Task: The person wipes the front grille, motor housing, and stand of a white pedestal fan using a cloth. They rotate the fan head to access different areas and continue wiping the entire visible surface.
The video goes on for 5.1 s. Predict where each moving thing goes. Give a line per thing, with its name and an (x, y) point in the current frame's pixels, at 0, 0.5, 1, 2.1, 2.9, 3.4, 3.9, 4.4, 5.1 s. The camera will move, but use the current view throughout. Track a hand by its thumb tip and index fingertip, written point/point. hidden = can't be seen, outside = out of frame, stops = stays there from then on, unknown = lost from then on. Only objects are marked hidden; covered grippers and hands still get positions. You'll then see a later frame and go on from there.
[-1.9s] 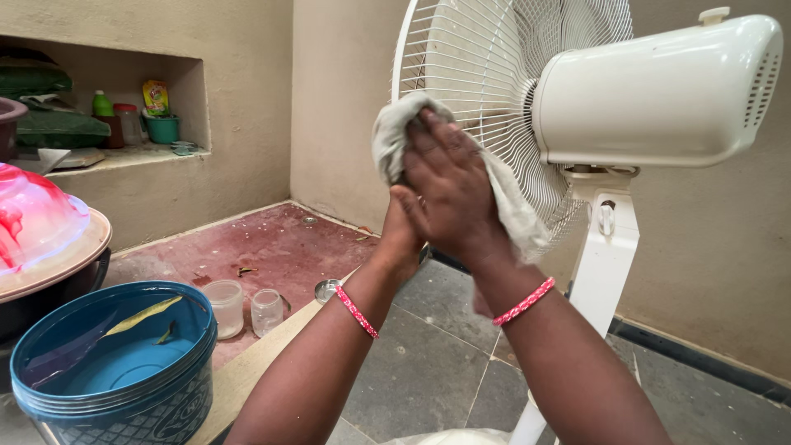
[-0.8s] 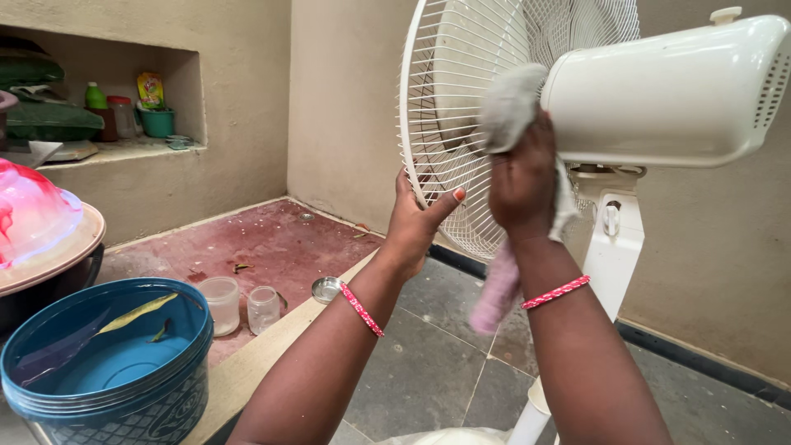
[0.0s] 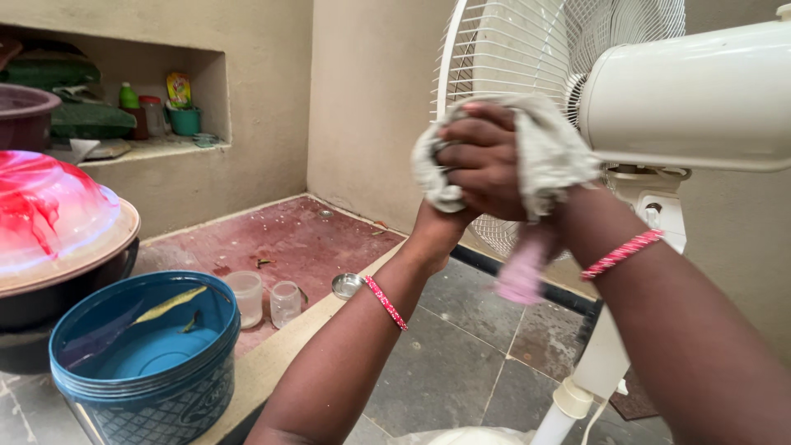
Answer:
grey and pink cloth: (538, 155) (526, 162) (587, 168) (501, 248) (697, 178) (709, 163) (636, 250) (643, 175) (644, 227)
white pedestal fan: (612, 126) (614, 128) (610, 119) (615, 134) (629, 136) (634, 134) (632, 109) (614, 130) (639, 134)
left hand: (490, 199)/(477, 164) (498, 194)/(458, 155) (490, 191)/(457, 158) (485, 188)/(432, 164) (706, 231)/(640, 198) (705, 228)/(665, 174) (686, 207)/(719, 167) (709, 246)/(659, 183) (708, 285)/(704, 220)
right hand: (462, 186)/(456, 177) (526, 176)/(521, 164) (497, 159)/(503, 135) (519, 254)/(519, 251) (650, 79)/(670, 59) (663, 68)/(694, 56) (647, 188)/(627, 164) (644, 66)/(686, 56) (686, 222)/(674, 204)

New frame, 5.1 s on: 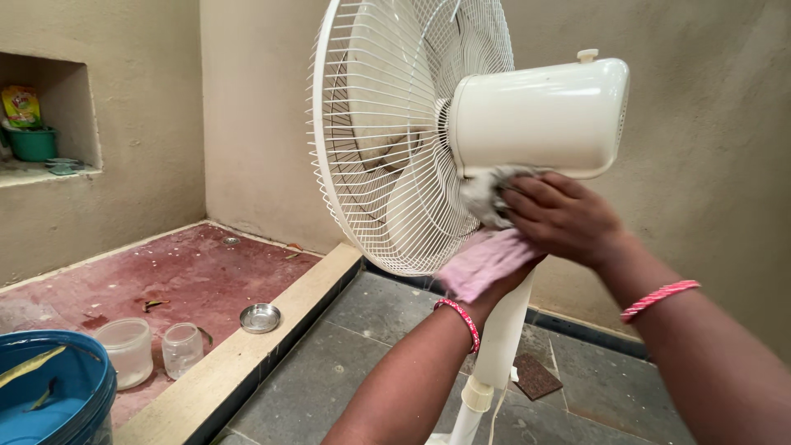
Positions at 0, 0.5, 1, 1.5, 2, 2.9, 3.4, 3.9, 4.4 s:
grey and pink cloth: (492, 222) (637, 108) (560, 33) (601, 54) (652, 79) (498, 235) (524, 258) (517, 258) (532, 235)
white pedestal fan: (484, 146) (482, 141) (482, 141) (485, 139) (491, 141) (481, 145) (483, 162) stops
left hand: (545, 264)/(538, 212) (545, 235)/(469, 176) (551, 233)/(472, 176) (551, 230)/(473, 174) (552, 235)/(477, 180) (537, 284)/(516, 235) (530, 309)/(494, 233) (512, 295)/(492, 235) (510, 272)/(494, 238)
right hand: (519, 215)/(510, 202) (647, 109)/(642, 91) (558, 61)/(560, 33) (566, 104)/(534, 88) (621, 130)/(649, 89) (522, 255)/(514, 227) (525, 277)/(529, 246) (511, 285)/(521, 250) (530, 239)/(532, 218)

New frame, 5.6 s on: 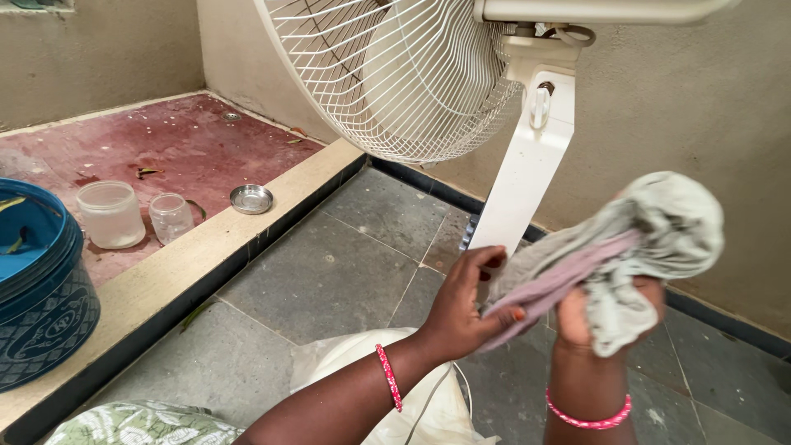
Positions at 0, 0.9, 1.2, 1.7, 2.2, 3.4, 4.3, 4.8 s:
grey and pink cloth: (624, 247) (498, 191) (521, 152) (449, 251) (478, 205) (525, 245) (492, 197) (523, 265)
white pedestal fan: (519, 68) (513, 52) (516, 50) (517, 69) (525, 74) (516, 61) (522, 58) (529, 57)
left hand: (518, 315)/(497, 251) (502, 162)/(511, 144) (509, 127)/(518, 111) (472, 274)/(458, 237) (494, 237)/(484, 205) (514, 269)/(544, 240) (505, 257)/(504, 179) (511, 226)/(494, 162)
right hand: (608, 263)/(630, 239) (480, 234)/(548, 199) (480, 235)/(536, 200) (549, 241)/(538, 190) (549, 242)/(540, 192) (529, 279)/(542, 244) (522, 198)/(517, 176) (537, 249)/(543, 239)

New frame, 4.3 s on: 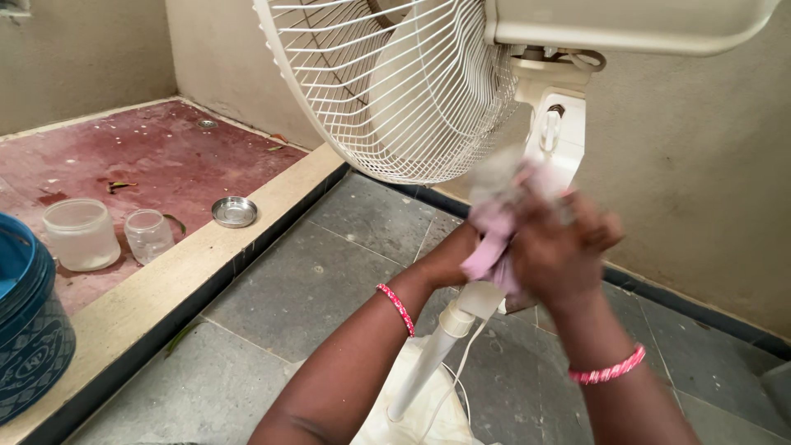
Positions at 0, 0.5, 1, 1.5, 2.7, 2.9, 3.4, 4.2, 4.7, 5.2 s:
grey and pink cloth: (498, 216) (532, 284) (568, 205) (518, 285) (519, 288) (520, 298) (524, 286) (521, 329) (492, 341) (470, 338)
white pedestal fan: (525, 77) (535, 76) (525, 80) (531, 125) (520, 224) (517, 228) (514, 236) (512, 238) (509, 244) (510, 245)
left hand: (511, 275)/(507, 196) (520, 246)/(497, 178) (583, 184)/(506, 130) (577, 198)/(528, 126) (575, 190)/(538, 134) (573, 189)/(534, 136) (571, 186)/(540, 159) (572, 186)/(536, 137) (574, 183)/(540, 149) (572, 187)/(536, 138)
right hand: (529, 217)/(524, 194) (545, 267)/(551, 257) (593, 125)/(535, 121) (544, 225)/(503, 219) (519, 294)/(512, 282) (521, 299)/(509, 288) (528, 293)/(514, 282) (505, 301)/(498, 289) (491, 311)/(489, 305) (492, 307)/(490, 302)

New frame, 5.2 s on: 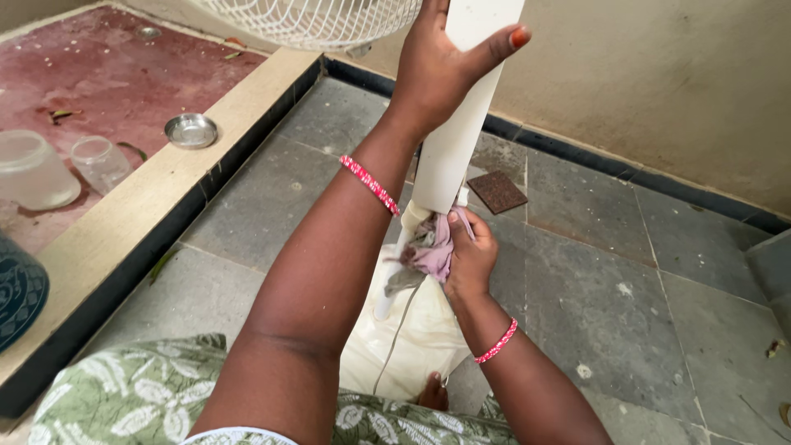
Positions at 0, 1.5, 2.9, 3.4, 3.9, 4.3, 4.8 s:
grey and pink cloth: (431, 247) (489, 208) (406, 194) (419, 133) (413, 196) (432, 119) (445, 95)
white pedestal fan: (457, 136) (457, 131) outside outside outside outside outside
left hand: (525, 45)/outside (518, 43)/outside (376, 165)/(364, 148) (418, 109)/(398, 91) (414, 190)/(415, 171) (442, 135)/(432, 95) (460, 130)/(464, 96)
right hand: (453, 214)/(451, 209) (515, 191)/(526, 191) (449, 198)/(453, 174) (447, 161)/(503, 122) (446, 158)/(503, 119) (446, 162)/(494, 120) (442, 165)/(486, 124)

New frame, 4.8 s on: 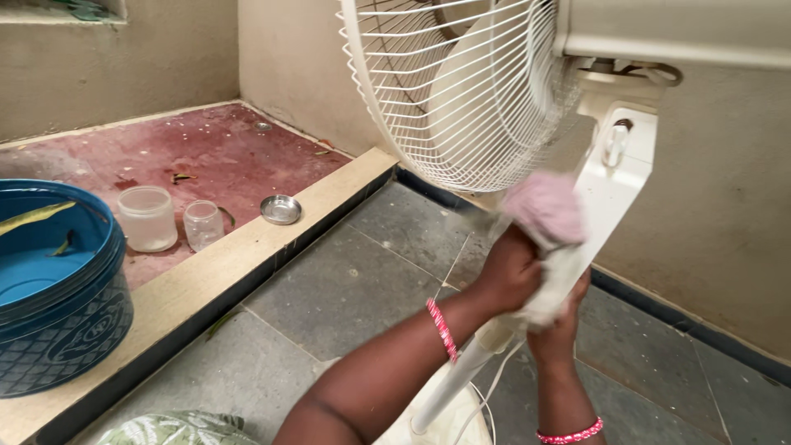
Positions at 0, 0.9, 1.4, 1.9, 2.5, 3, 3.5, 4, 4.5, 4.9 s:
grey and pink cloth: (546, 229) (465, 317) (475, 289) (497, 291) (642, 133) outside outside outside outside (531, 18)
white pedestal fan: (593, 93) (609, 144) (624, 147) (624, 147) (624, 147) outside outside outside outside outside
left hand: (558, 260)/(563, 232) (479, 315)/(488, 292) (443, 243)/(494, 236) (455, 276)/(477, 277) outside outside outside outside outside outside
right hand: (530, 283)/(576, 255) (543, 282)/(584, 249) (527, 327)/(573, 269) (564, 295)/(557, 287) (790, 49)/(771, 45) outside outside outside outside outside

